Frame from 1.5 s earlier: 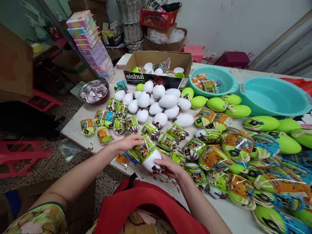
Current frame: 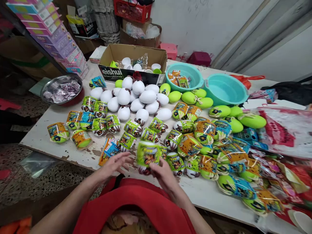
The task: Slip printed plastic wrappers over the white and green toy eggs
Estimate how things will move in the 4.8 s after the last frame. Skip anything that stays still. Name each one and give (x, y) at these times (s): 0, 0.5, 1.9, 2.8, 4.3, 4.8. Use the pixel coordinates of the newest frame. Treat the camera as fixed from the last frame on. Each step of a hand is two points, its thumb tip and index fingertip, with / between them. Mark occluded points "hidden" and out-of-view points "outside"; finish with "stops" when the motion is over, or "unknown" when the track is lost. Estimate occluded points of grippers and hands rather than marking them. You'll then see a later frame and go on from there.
white toy egg with brown claw: (148, 161) hidden (171, 136) stops
green printed wrapper: (148, 155) hidden (171, 134) stops
blue printed wrapper: (112, 150) (112, 150) (165, 144) (193, 140) (167, 155) (177, 152)
green toy egg with cream claw: (233, 124) (233, 124) (233, 124) (226, 123) (169, 165) (175, 168)
left hand: (124, 157)/(129, 154) (109, 147)/(104, 147) (161, 136)/(164, 136) (183, 138)/(177, 133) (184, 150)/(180, 152) (188, 156)/(179, 145)

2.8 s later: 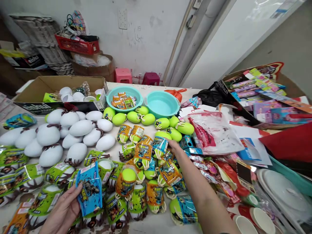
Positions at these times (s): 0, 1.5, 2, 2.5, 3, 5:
blue printed wrapper: (90, 189) (53, 228) (79, 210) outside outside (129, 135)
green toy egg with cream claw: (164, 136) outside outside outside outside (129, 140)
left hand: (86, 186)/(86, 178) outside/(47, 229) outside/(59, 210) outside outside outside
right hand: (163, 135)/(165, 137) outside outside/(63, 232) outside outside (50, 201)/(72, 177)

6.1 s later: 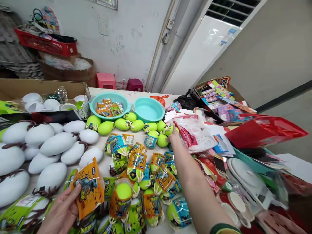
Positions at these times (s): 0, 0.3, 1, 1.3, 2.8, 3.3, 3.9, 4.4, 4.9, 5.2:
orange printed wrapper: (89, 189) (83, 182) outside outside hidden hidden hidden hidden hidden hidden
green toy egg with cream claw: (168, 130) (160, 144) outside outside hidden hidden hidden hidden hidden hidden
green printed wrapper: outside outside outside outside outside outside outside outside (121, 192) (126, 172)
left hand: (84, 185)/(85, 174) (77, 183)/(79, 176) outside/(84, 225) outside/(40, 230) unknown

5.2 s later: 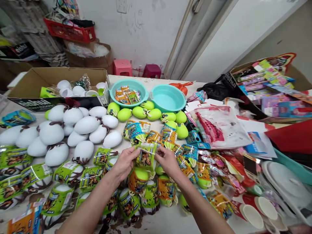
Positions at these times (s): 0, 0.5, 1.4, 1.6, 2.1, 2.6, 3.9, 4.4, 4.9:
green printed wrapper: (146, 158) (101, 167) (28, 225) (33, 222) (36, 233) outside outside (114, 141) (118, 142)
white toy egg with brown claw: (112, 140) (112, 140) (112, 140) (110, 141) (80, 194) outside outside (115, 144) (118, 145)
orange printed wrapper: (22, 222) (22, 222) (22, 222) (22, 222) (22, 222) (22, 222) (22, 222) (22, 222) outside
left hand: (143, 152)/(147, 151) (95, 163)/(102, 159) (7, 232)/(1, 231) (11, 231)/(3, 232) outside outside outside outside outside
right hand: (154, 154)/(156, 157) (146, 146)/(148, 146) (105, 150)/(99, 137) (109, 151)/(102, 137) outside/(58, 205) outside outside (101, 149)/(110, 149) (68, 187)/(83, 171)

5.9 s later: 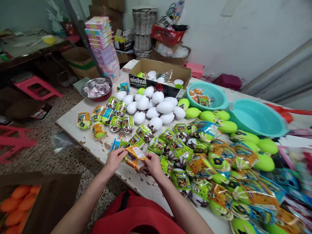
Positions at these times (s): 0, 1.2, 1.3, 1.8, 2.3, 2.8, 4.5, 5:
orange printed wrapper: (135, 157) (220, 138) (216, 139) (228, 143) (241, 184) (224, 180) outside hidden
green toy egg with cream claw: (263, 162) (272, 156) (272, 155) (310, 193) (205, 203) (194, 191) outside hidden
left hand: (128, 151)/(127, 156) (191, 138)/(187, 134) (189, 139)/(185, 135) (197, 141)/(194, 139) (209, 169)/(208, 172) (218, 174)/(211, 177) (188, 157)/(181, 152) (117, 142)/(115, 145)
right hand: (140, 156)/(142, 159) (258, 154)/(279, 162) (256, 154)/(280, 162) outside (233, 212)/(203, 185) (213, 202)/(193, 170) (304, 173)/(301, 177) unknown

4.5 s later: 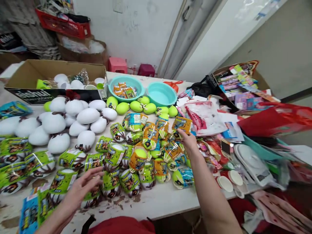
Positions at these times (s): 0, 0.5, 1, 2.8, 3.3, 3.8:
green printed wrapper: (46, 204) (46, 204) (18, 219) (59, 173) (52, 181) (50, 193)
white toy egg with brown claw: hidden hidden hidden (59, 158) (72, 205) (80, 200)
left hand: (99, 176)/(100, 169) (5, 218)/(0, 228) (3, 224)/(6, 227) (38, 170)/(44, 168) (41, 188)/(54, 184) (39, 187)/(53, 180)

